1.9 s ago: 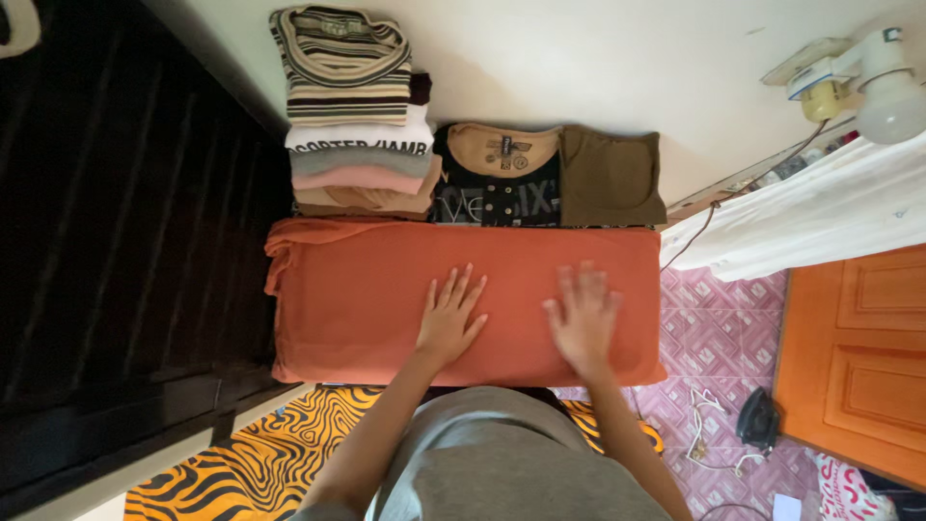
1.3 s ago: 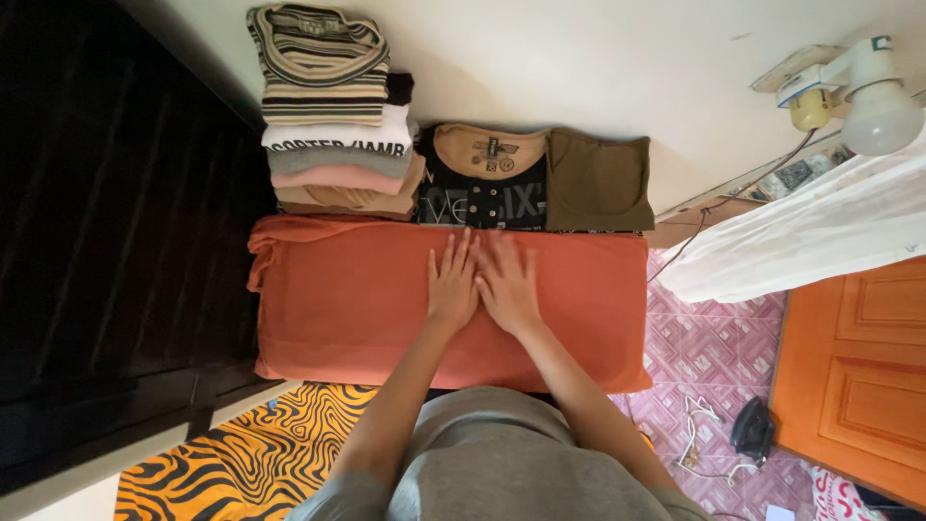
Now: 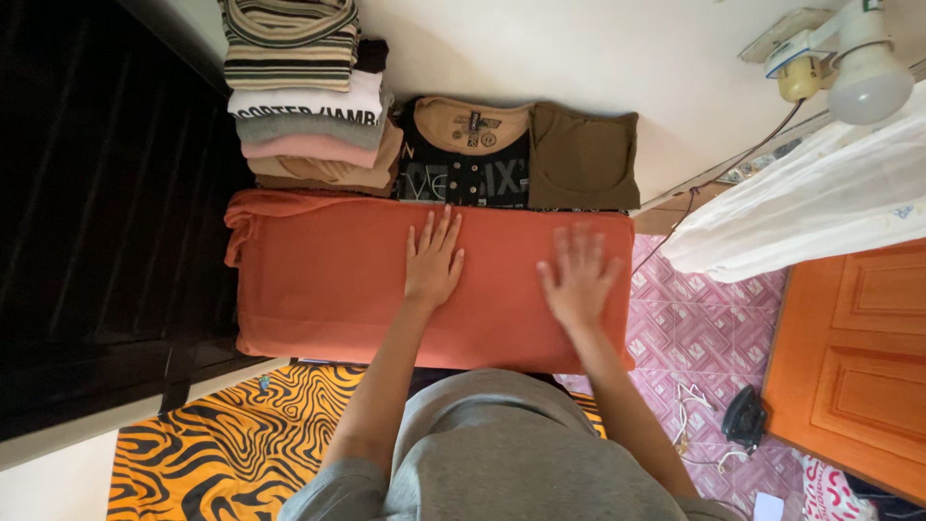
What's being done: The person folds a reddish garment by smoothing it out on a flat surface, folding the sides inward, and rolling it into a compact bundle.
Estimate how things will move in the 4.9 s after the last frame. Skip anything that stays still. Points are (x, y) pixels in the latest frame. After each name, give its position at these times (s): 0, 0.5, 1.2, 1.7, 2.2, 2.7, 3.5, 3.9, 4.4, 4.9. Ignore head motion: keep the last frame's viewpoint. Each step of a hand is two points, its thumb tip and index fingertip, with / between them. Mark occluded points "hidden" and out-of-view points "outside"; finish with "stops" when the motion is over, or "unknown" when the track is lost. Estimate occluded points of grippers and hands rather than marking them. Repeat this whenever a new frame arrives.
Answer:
left hand: (460, 252)/(457, 215) (497, 291)/(490, 249) (485, 324)/(472, 277) (385, 322)/(379, 280) (398, 305)/(395, 279) (293, 267)/(271, 234) (307, 264)/(291, 230) (351, 280)/(328, 248) (297, 311)/(275, 275) (380, 336)/(381, 292)
right hand: (542, 265)/(563, 229) (532, 291)/(550, 254) (570, 318)/(596, 291) (542, 314)/(560, 284) (428, 294)/(441, 258) (506, 273)/(533, 243) (488, 259)/(514, 228) (431, 278)/(447, 248) (486, 297)/(508, 266) (389, 323)/(394, 282)

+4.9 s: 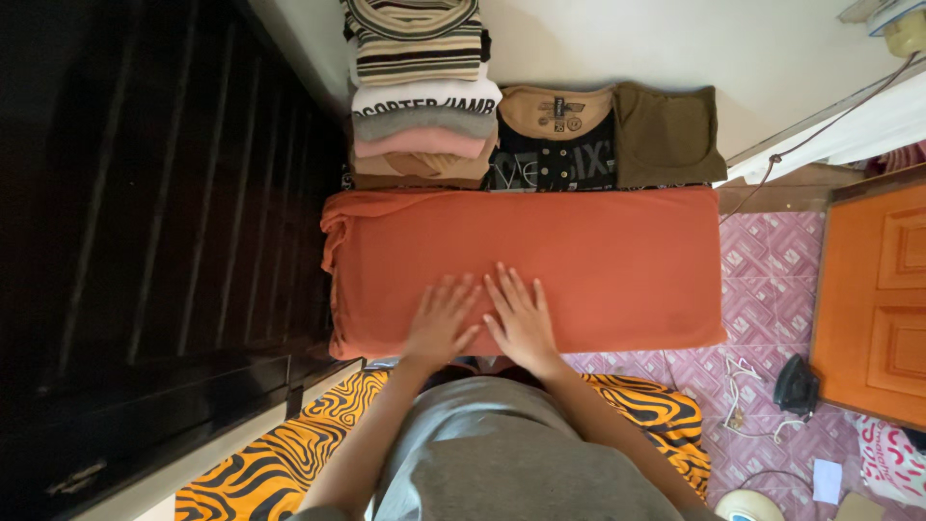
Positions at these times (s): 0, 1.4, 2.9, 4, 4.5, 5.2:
left hand: (476, 329)/(474, 285) (541, 299)/(542, 260) (406, 312)/(369, 293) (321, 328)/(326, 344) (337, 337)/(349, 345) (344, 365)/(348, 358)
right hand: (486, 315)/(491, 275) (660, 268)/(693, 244) (702, 307)/(688, 303) (704, 337)/(691, 335) (682, 355)/(672, 355) (723, 334)/(717, 321)

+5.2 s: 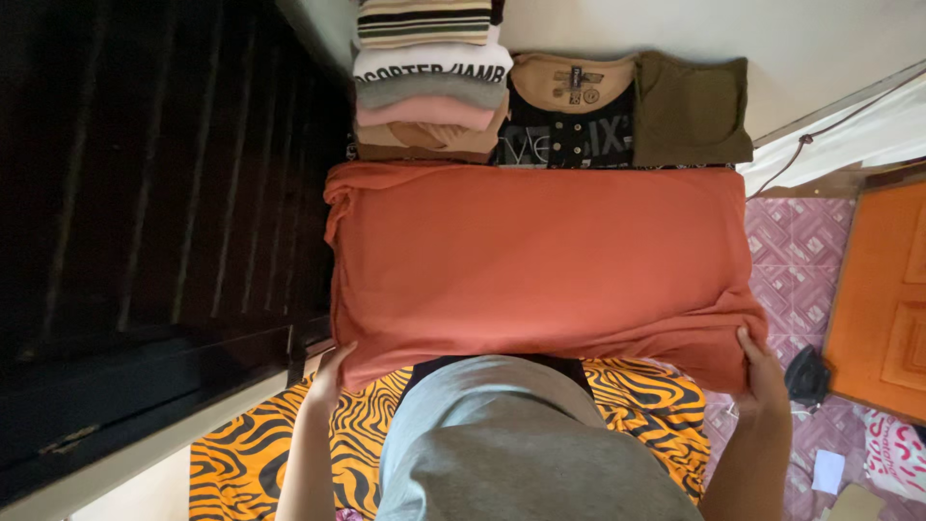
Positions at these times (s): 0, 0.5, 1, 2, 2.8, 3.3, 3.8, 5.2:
reddish-orange long-sleeved garment: (540, 265) (531, 253) (534, 247) (532, 250) (543, 237) (544, 233) (533, 237) (538, 273)
left hand: (351, 344)/(356, 337) (296, 324)/(309, 305) (372, 299)/(350, 283) (355, 317)/(343, 277) (327, 219)/(321, 196) (349, 179)/(343, 175) (346, 272)/(344, 285) (345, 314)/(327, 313)
right hand: (741, 329)/(735, 315) (775, 276)/(775, 274) (699, 294)/(699, 253) (743, 290)/(757, 285) (792, 201)/(788, 199) (736, 190)/(762, 171) (692, 312)/(699, 316) (748, 307)/(742, 290)

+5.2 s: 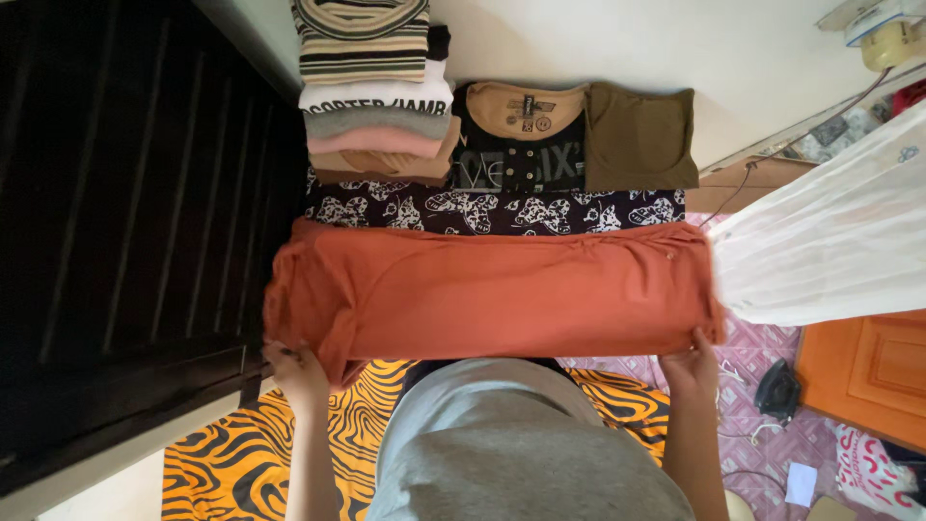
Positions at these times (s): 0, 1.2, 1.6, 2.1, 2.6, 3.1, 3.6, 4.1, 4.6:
left hand: (302, 341)/(284, 341) (399, 289)/(356, 239) (337, 277)/(318, 251) (310, 244)/(311, 240) (330, 310)/(329, 295) (324, 296)/(315, 284) (314, 320)/(317, 310) (405, 321)/(401, 271) (410, 317)/(403, 269)
right hand: (699, 325)/(694, 307) (455, 303)/(456, 272) (589, 270)/(594, 249) (655, 291)/(649, 265) (651, 297)/(648, 290) (655, 238)/(659, 240) (686, 275)/(689, 273) (699, 281)/(721, 266) (685, 263)/(686, 265)

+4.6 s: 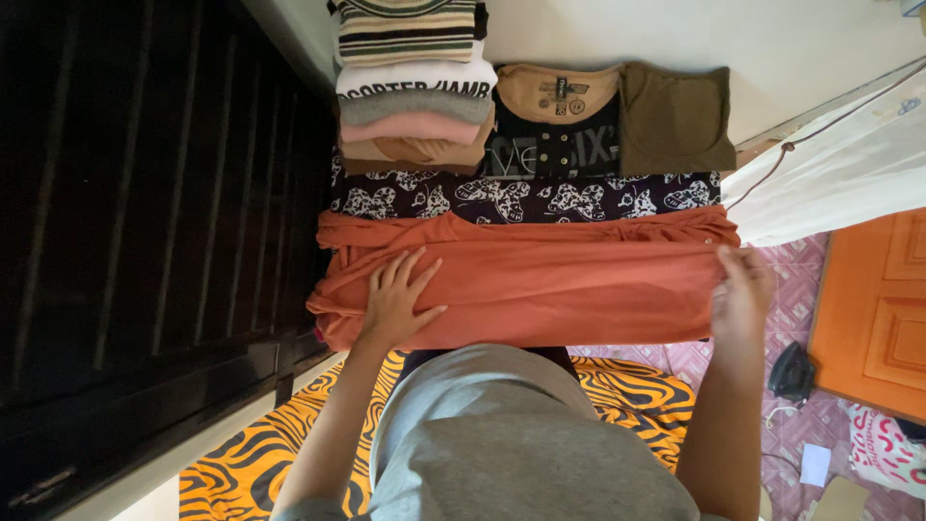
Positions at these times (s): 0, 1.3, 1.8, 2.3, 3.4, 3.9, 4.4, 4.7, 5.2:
left hand: (445, 309)/(438, 259) (442, 246)/(456, 224) (426, 203)/(422, 200) (478, 259)/(468, 239) (494, 286)/(489, 272) (589, 287)/(591, 243) (461, 242)/(486, 222) (403, 280)/(428, 275) (351, 238)/(332, 213)
right hand: (723, 251)/(724, 253) (727, 315)/(697, 299) (699, 304)/(695, 285) (676, 285)/(670, 278) (682, 255)/(701, 249) (608, 304)/(623, 260) (673, 315)/(681, 298) (679, 302)/(683, 294) (585, 237)/(589, 219)

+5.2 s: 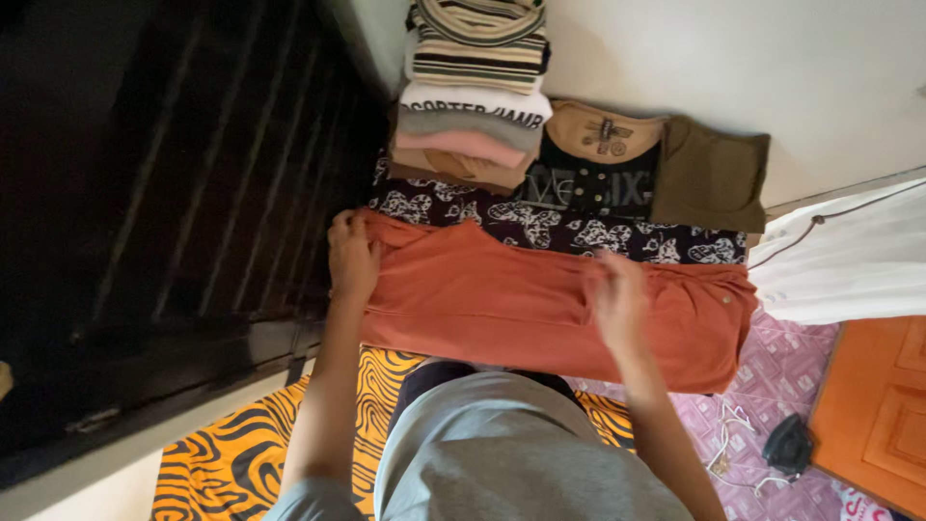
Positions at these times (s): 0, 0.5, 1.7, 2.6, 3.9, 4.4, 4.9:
left hand: (376, 241)/(362, 215) (383, 212)/(371, 207) (396, 226)/(388, 229) (418, 246)/(390, 268) (408, 204)/(402, 227) (413, 211)/(419, 203) (357, 174)/(379, 160)
right hand: (598, 275)/(605, 259) (461, 288)/(461, 282) (458, 292)/(450, 283) (484, 270)/(477, 255) (489, 265)/(479, 251) (497, 281)/(489, 270) (501, 299)/(493, 291)

